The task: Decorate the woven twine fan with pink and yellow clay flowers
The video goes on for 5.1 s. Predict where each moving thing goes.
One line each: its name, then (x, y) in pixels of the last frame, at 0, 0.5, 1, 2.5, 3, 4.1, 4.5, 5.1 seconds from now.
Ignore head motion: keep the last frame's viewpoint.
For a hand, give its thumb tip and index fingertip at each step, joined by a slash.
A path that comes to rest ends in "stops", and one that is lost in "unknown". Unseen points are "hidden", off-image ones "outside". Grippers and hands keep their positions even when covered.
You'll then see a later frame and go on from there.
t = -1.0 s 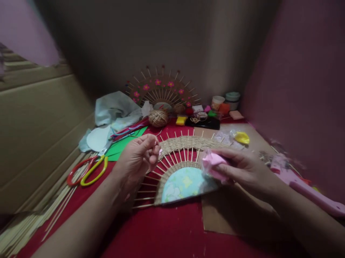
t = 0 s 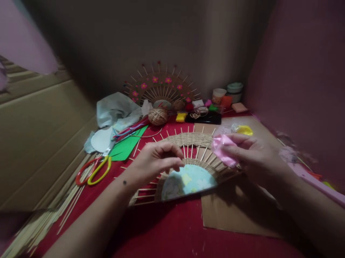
pink clay in clear plastic bag: (224, 150) (220, 157) (218, 158) (213, 164) (208, 172) (210, 168) stops
small pink clay ball: (181, 161) hidden hidden (184, 176) stops
small pink clay ball: hidden hidden hidden hidden hidden (179, 157) (177, 153) (176, 148)
left hand: (185, 162)/(183, 161) (188, 177)/(191, 181) (187, 177)/(186, 177) (187, 165)/(189, 165) (194, 172)/(197, 166) (183, 157)/(178, 160) (178, 147)/(179, 151) (180, 150)/(181, 146)
right hand: (220, 146)/(213, 142) (213, 155)/(206, 148) (213, 156)/(205, 150) (209, 164)/(202, 161) (206, 171)/(201, 174) (208, 165)/(202, 171) (207, 165)/(203, 173) (207, 165)/(204, 173)

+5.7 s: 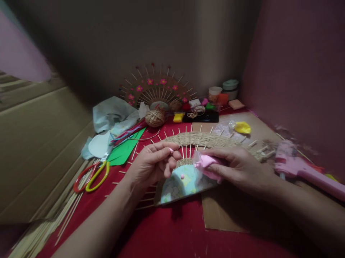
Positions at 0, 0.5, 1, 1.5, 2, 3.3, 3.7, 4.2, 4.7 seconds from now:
pink clay in clear plastic bag: (208, 167) (209, 167) (208, 166) (219, 224) (226, 210) stops
small pink clay ball: (171, 150) (168, 148) (170, 151) (175, 161) (185, 165) (184, 162) hidden hidden hidden
left hand: (174, 151)/(177, 148) (170, 146)/(174, 144) (172, 149)/(175, 155) (178, 165)/(175, 160) (189, 170)/(186, 167) (189, 164)/(185, 165) (189, 164)/(190, 167) (186, 163)/(186, 162) (194, 173)/(193, 172)
right hand: (206, 164)/(197, 163) (206, 164)/(196, 162) (207, 163)/(199, 162) (234, 217)/(223, 222) (216, 171)/(211, 178) (206, 159)/(207, 160) (209, 162)/(206, 160) (211, 157)/(207, 155) (209, 152)/(207, 153)

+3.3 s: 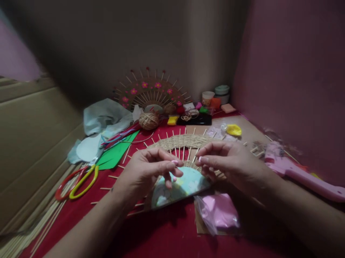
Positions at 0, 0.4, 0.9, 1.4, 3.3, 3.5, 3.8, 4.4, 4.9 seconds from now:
small pink clay ball: (175, 163) hidden hidden hidden (183, 176) stops
left hand: (180, 164)/(176, 165) (180, 165)/(182, 168) (178, 165)/(178, 163) (186, 175)/(185, 173) (181, 165)/(183, 167) (187, 182)/(189, 182) (194, 206)/(203, 208) (198, 201)/(204, 198) (203, 202)/(196, 209)
right hand: (197, 160)/(199, 160) (200, 162)/(197, 161) (203, 157)/(199, 155) (200, 152)/(198, 154) unknown

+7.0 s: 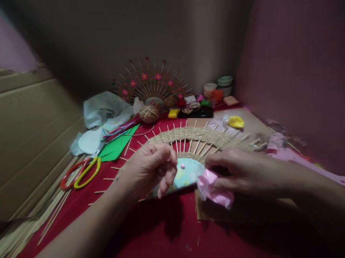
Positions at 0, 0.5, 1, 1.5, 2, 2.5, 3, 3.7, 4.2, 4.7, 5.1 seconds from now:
pink clay in clear plastic bag: (215, 189) (214, 188) (215, 187) (214, 187) (214, 187) (214, 187) (214, 188) (211, 190) (210, 191) (212, 185) (214, 200)
small pink clay ball: (175, 159) (168, 159) (162, 159) hidden hidden hidden hidden hidden hidden hidden hidden
small pink clay ball: hidden hidden hidden hidden hidden hidden hidden hidden hidden (186, 186) (183, 163)
left hand: (171, 147)/(177, 163) (180, 163)/(178, 160) (167, 167)/(166, 162) (169, 164)/(168, 173) (178, 176)/(182, 176) (166, 181)/(166, 180) (171, 177)/(167, 175) (196, 183)/(191, 186) (197, 183)/(197, 181) (194, 195)/(189, 196) (185, 167)/(185, 169)
right hand: (212, 183)/(218, 185) (213, 182)/(218, 184) (213, 181)/(218, 183) (212, 181)/(218, 182) (212, 181)/(218, 183) (212, 182)/(218, 183) (212, 184)/(219, 185) (207, 186)/(211, 188) (208, 186)/(208, 188) (211, 182)/(213, 187) (212, 193)/(221, 194)

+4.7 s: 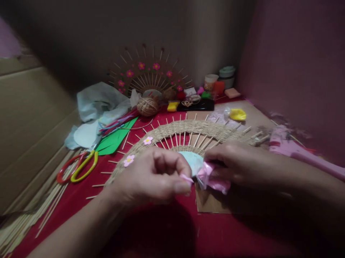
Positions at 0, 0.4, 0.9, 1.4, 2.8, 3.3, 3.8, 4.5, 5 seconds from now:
pink clay in clear plastic bag: (213, 178) (216, 192) (214, 191) stops
small pink clay ball: (187, 178) (184, 155) (177, 145) (172, 147) (169, 142) hidden hidden hidden hidden
left hand: (195, 188)/(190, 189) (185, 159)/(186, 162) (181, 149)/(183, 138) (175, 140)/(179, 144) (172, 143)/(179, 143) (182, 156)/(192, 151) (189, 167)/(190, 166) (187, 164)/(192, 166) (189, 166)/(195, 167)
right hand: (212, 175)/(214, 180) (213, 186)/(222, 187) (210, 185)/(221, 186) (209, 184)/(221, 185) (211, 184)/(220, 185) (211, 181)/(219, 184) (212, 182)/(220, 184) stops

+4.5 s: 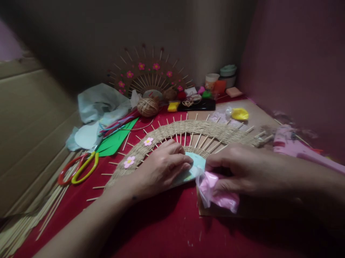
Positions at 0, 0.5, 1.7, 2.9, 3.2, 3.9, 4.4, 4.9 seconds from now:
pink clay in clear plastic bag: (217, 191) (217, 192) (215, 190) (215, 192) (215, 193) (217, 195) (226, 186) (232, 190)
small pink clay ball: hidden hidden hidden (180, 153) (171, 148) (166, 145) (161, 141) (157, 137)
left hand: (188, 165)/(193, 168) (190, 168)/(196, 168) (198, 184)/(197, 185) (185, 160)/(183, 147) (174, 141)/(176, 152) (171, 143)/(171, 147) (165, 135)/(168, 142) (161, 132)/(162, 141)
right hand: (216, 185)/(223, 188) (215, 186)/(223, 187) (212, 182)/(221, 186) (214, 186)/(223, 188) (214, 184)/(224, 186) (216, 187)/(227, 188) (231, 181)/(236, 184) (226, 182)/(234, 188)

